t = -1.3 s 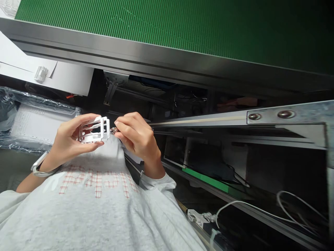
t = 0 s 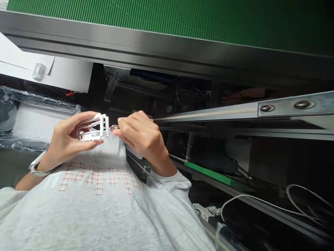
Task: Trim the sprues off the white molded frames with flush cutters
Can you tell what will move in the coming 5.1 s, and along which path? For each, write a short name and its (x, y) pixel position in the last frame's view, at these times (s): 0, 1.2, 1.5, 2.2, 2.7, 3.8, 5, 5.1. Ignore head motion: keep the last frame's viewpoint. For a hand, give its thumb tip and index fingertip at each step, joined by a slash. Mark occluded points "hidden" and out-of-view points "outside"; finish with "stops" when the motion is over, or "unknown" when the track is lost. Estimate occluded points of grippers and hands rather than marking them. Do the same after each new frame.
stack of white molded frames: (94, 128) (89, 123) (90, 123) (94, 125) (102, 127) (103, 129) (92, 132) (89, 144)
flush cutters with beige handles: (115, 128) (124, 129) (117, 131) (116, 135) (128, 137) (127, 137) (132, 134) (129, 135)
left hand: (103, 141)/(101, 115) (98, 133)/(92, 109) (100, 134)/(91, 107) (103, 139)/(97, 108) (108, 142)/(111, 113) (106, 144)/(116, 112) (104, 157)/(109, 113) (106, 153)/(107, 125)
right hand: (111, 133)/(114, 129) (106, 141)/(116, 128) (99, 146)/(112, 135) (108, 139)/(112, 133) (119, 144)/(128, 125) (121, 145)/(124, 126) (125, 140)/(132, 127) (123, 140)/(129, 128)

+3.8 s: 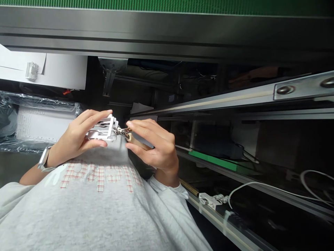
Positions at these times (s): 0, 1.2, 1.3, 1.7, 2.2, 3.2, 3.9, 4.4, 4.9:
stack of white molded frames: (102, 129) (90, 135) (88, 147) (104, 148) (98, 123) (97, 115) stops
flush cutters with beige handles: (128, 135) (134, 132) (131, 133) (130, 135) (129, 138) (120, 135) (120, 134) (118, 132) (117, 132)
left hand: (107, 145)/(114, 110) (106, 158)/(107, 112) (108, 155)/(106, 126) (108, 139)/(109, 136) (106, 127)/(102, 109) (99, 116)/(102, 99) (99, 116)/(97, 98) stops
right hand: (123, 144)/(124, 124) (127, 138)/(133, 125) (125, 138)/(130, 126) (124, 141)/(129, 127) (121, 142)/(129, 133) (112, 138)/(119, 134) (112, 138)/(120, 133) (111, 136)/(119, 131) (110, 135)/(118, 131)

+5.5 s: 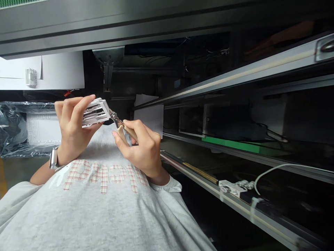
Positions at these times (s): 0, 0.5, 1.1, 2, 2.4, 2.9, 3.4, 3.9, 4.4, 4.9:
stack of white molded frames: (95, 112) (94, 117) (98, 125) (99, 124) (86, 120) (90, 121) (101, 125) (120, 131) (120, 129) (105, 121)
flush cutters with beige handles: (120, 127) (124, 119) (124, 134) (127, 118) (140, 101) (136, 107) (150, 111) (159, 131) (158, 124) (120, 112)
left hand: (102, 116)/(95, 96) (109, 127)/(97, 101) (111, 140)/(104, 111) (107, 137)/(106, 112) (82, 130)/(101, 112) (90, 130)/(105, 111) (115, 138)/(121, 117) (152, 153)/(138, 129) (146, 147)/(133, 120) (116, 127)/(106, 115)
right hand: (115, 131)/(121, 128) (118, 127)/(119, 118) (106, 145)/(115, 126) (110, 122)/(118, 112) (127, 99)/(140, 95) (125, 111)/(129, 104) (130, 116)/(138, 101) (139, 150)/(133, 122) (144, 145)/(133, 121) (110, 121)/(105, 110)

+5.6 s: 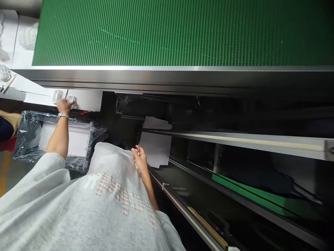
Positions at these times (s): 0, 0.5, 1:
stack of white molded frames: (72, 100) (72, 102) (85, 108)
flush cutters with beige handles: (138, 152) (129, 148) (130, 150)
left hand: (73, 101)/(68, 102) (75, 104)/(65, 102) (76, 146)/(73, 149)
right hand: (132, 147)/(134, 146) (122, 147)/(125, 144) (123, 151)/(127, 149)

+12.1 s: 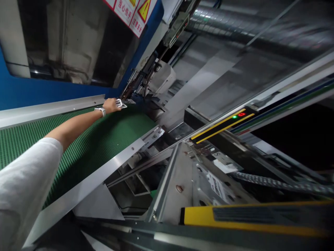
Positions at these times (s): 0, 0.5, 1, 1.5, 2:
stack of white molded frames: (121, 105) (69, 180) outside outside outside
left hand: (121, 108)/(118, 106) (64, 199)/(71, 175) outside outside outside

